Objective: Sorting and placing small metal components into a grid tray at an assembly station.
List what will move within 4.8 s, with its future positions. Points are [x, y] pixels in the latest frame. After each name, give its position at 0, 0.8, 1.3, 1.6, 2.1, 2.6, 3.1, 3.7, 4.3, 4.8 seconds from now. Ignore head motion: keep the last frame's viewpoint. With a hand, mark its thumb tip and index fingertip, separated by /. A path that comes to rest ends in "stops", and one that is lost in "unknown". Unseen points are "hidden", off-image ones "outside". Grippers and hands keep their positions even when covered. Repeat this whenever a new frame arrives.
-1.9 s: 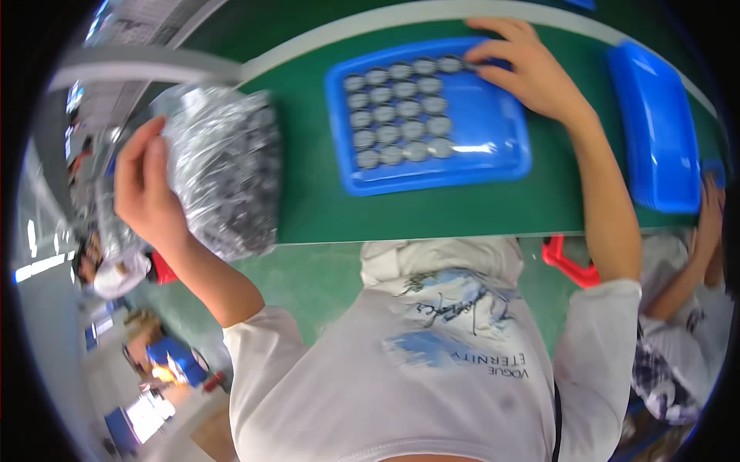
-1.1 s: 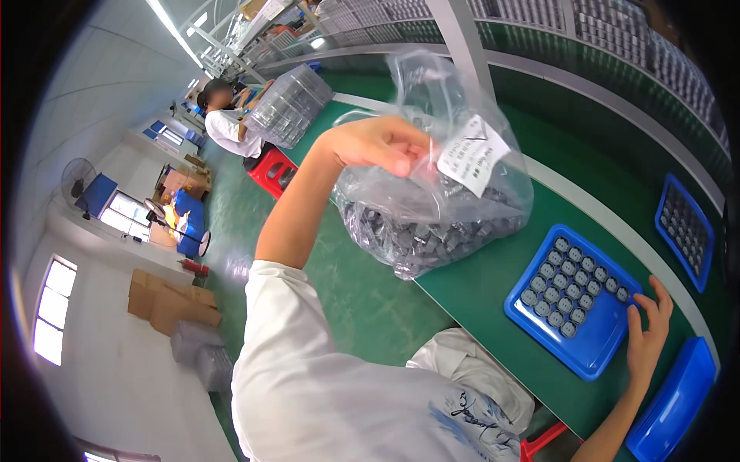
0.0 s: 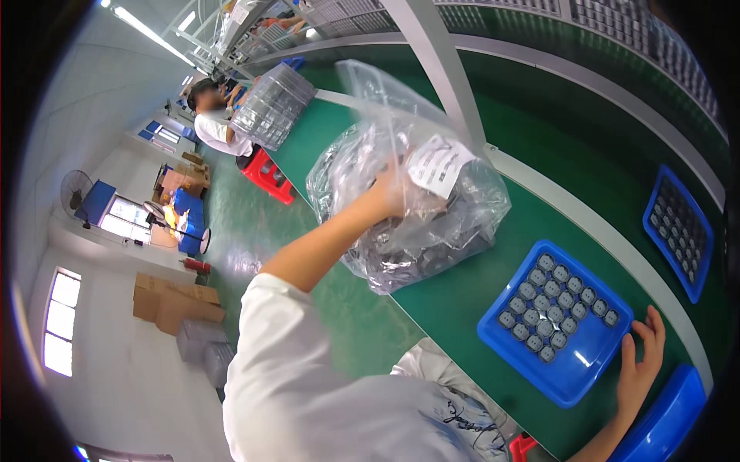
handful of grey components: hidden [398, 152] [397, 232] [576, 365] [588, 412] hidden hidden hidden hidden hidden
round grey component: hidden hidden hidden hidden hidden [615, 385] [619, 374] [626, 364] [610, 340] [596, 321]
left hand: [435, 204]/[445, 167] [412, 160]/[412, 134] [380, 215]/[388, 192] [568, 374]/[591, 364] [583, 404]/[602, 405] [583, 344]/[594, 341] [581, 345]/[590, 344] [586, 338]/[589, 333] [585, 316]/[589, 310] [587, 320]/[589, 314]
right hand: [631, 339]/[635, 329] [633, 335]/[639, 323] [654, 350]/[647, 331] [614, 358]/[591, 309] [622, 391]/[623, 368] [611, 381]/[622, 368] [618, 392]/[635, 367] [620, 378]/[625, 371] [606, 344]/[608, 342] [606, 337]/[605, 337]

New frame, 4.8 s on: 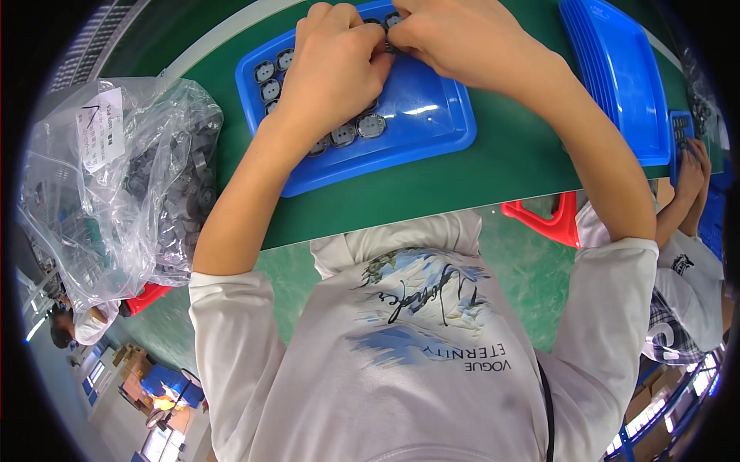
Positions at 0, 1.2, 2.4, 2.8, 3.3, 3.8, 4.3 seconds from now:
round grey component: hidden [488, 56] [508, 77] [496, 74] [495, 74] [447, 48] [408, 57]
left hand: [384, 56]/[378, 50] [494, 62]/[485, 40] [415, 85]/[419, 68] [418, 90]/[413, 79] [411, 82]/[406, 72] [392, 74]/[392, 63] [381, 74]/[380, 66]
right hand: [423, 43]/[425, 46] [495, 17]/[485, 21] [516, 75]/[526, 70] [514, 92]/[524, 79] [502, 84]/[510, 78] [470, 62]/[471, 55] [433, 67]/[434, 64]

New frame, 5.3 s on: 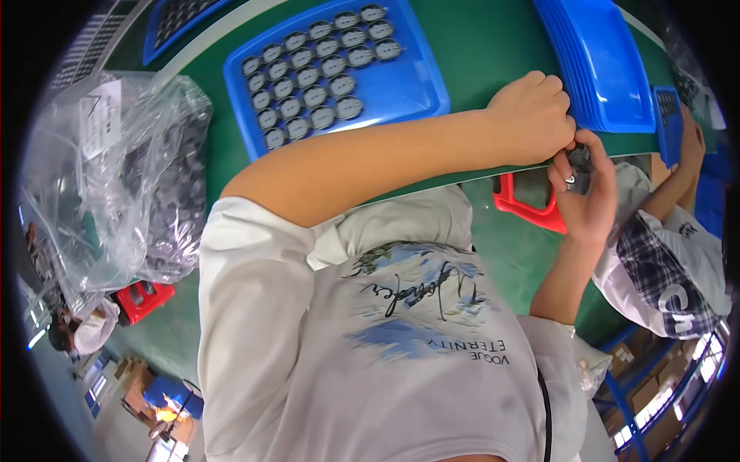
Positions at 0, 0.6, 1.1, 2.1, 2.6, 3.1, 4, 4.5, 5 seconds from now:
round grey component: [577, 171] [484, 82] [494, 80] [407, 67] stops
round grey component: hidden hidden hidden hidden [460, 182] [459, 109] [504, 83] [523, 73] [492, 72]
left hand: [547, 132]/[547, 126] [395, 95]/[397, 86] [379, 85]/[379, 78] [382, 83]/[379, 72] [441, 182]/[444, 160] [441, 123]/[431, 120] [403, 103]/[404, 95] [400, 110]/[394, 101] [394, 109]/[391, 103]
right hand: [599, 141]/[580, 132] [481, 87]/[482, 60] [490, 92]/[498, 81] [430, 71]/[416, 56] [441, 132]/[408, 104] [459, 120]/[445, 95] [510, 76]/[505, 55] [509, 73]/[509, 42] [473, 67]/[488, 42]

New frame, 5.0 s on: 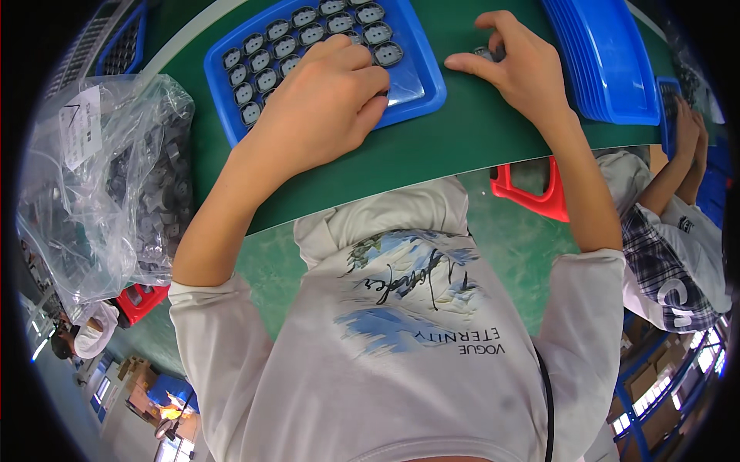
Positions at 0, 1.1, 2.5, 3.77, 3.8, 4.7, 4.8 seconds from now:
blue plastic tray: [325, 64] [325, 64] [288, 59] hidden hidden hidden hidden
blue plastic tray: [609, 52] [609, 52] [609, 52] [599, 37] [595, 32] [285, 56] [283, 59]
clear plastic bag of components: [110, 185] [110, 185] [110, 185] [124, 189] [129, 189] [154, 164] [156, 171]
round grey component: [483, 55] [469, 63] [394, 75] hidden hidden hidden hidden
left hand: [378, 98]/[374, 92] [363, 97]/[365, 88] [176, 99]/[200, 76] [77, 170]/[79, 164] [81, 182]/[83, 176] [142, 171]/[132, 171] [137, 185]/[129, 181]
right hand: [462, 50]/[478, 24] [484, 76]/[480, 65] [414, 40]/[424, 32] [557, 23]/[584, 39] [556, 24]/[583, 39] [376, 101]/[381, 83] [377, 111]/[381, 82]

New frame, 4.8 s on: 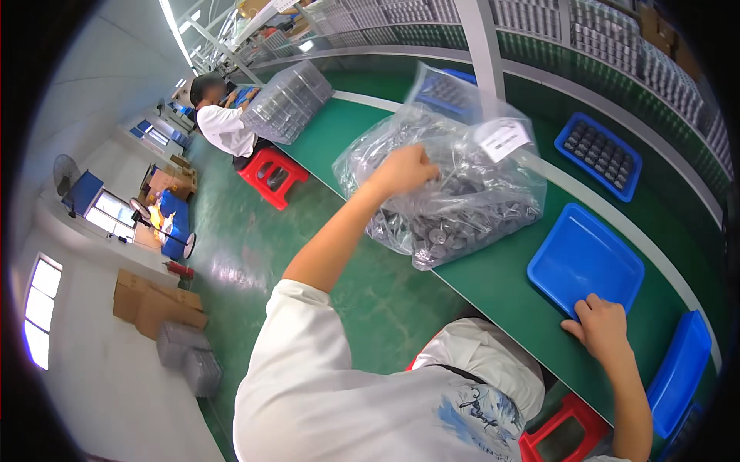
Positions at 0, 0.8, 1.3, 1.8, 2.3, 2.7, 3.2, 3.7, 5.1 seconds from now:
blue plastic tray: [585, 264] [584, 271] [590, 287] stops
clear plastic bag of components: [442, 185] [442, 182] [447, 179] [452, 179] [447, 182] [451, 190] [452, 189] [447, 171] [484, 184]
handful of grey components: hidden hidden hidden [461, 160] [445, 166] [437, 174] [452, 181] [526, 215] [572, 315]
left hand: [446, 180]/[433, 165] [443, 168]/[439, 159] [485, 200]/[470, 160] [481, 168]/[477, 157] [460, 143]/[464, 133] [453, 143]/[453, 133] [456, 144]/[448, 137] [513, 198]/[526, 186] [572, 251]/[582, 245]
right hand: [568, 327]/[585, 316] [560, 321]/[559, 301] [559, 322]/[559, 300] [560, 320]/[562, 299] [559, 317]/[562, 298] [559, 316]/[562, 295] [514, 187]/[530, 138] [482, 101]/[473, 110] [594, 279]/[593, 265]

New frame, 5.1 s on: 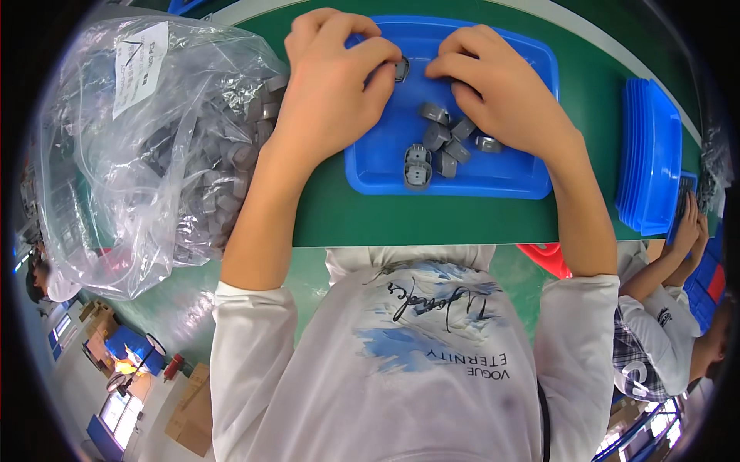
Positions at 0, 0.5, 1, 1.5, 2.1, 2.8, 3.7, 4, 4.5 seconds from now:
round grey component: [398, 69] [387, 56] [379, 47] [391, 56] [382, 60] hidden [385, 57] stops
round grey component: hidden [430, 50] [407, 49] [421, 60] [415, 56] stops
round grey component: hidden hidden hidden hidden [488, 94] [456, 107] [445, 63] [444, 58] [450, 58]
round grey component: [435, 113] [435, 113] [435, 113] [435, 113] [435, 113] [438, 123] [403, 103] [396, 100] [396, 95]
left hand: [385, 70]/[395, 51] [382, 65]/[388, 47] [377, 59]/[374, 48] [386, 66]/[385, 57] [385, 72]/[389, 50] [416, 131]/[433, 112] [387, 110]/[396, 101] [375, 108]/[382, 96] [394, 100]/[393, 88]
right hand: [452, 83]/[437, 67] [449, 76]/[434, 58] [438, 64]/[424, 45] [438, 75]/[436, 64] [502, 67]/[500, 46] [460, 103]/[465, 88] [458, 77]/[455, 63] [457, 75]/[454, 64] [479, 77]/[477, 56]

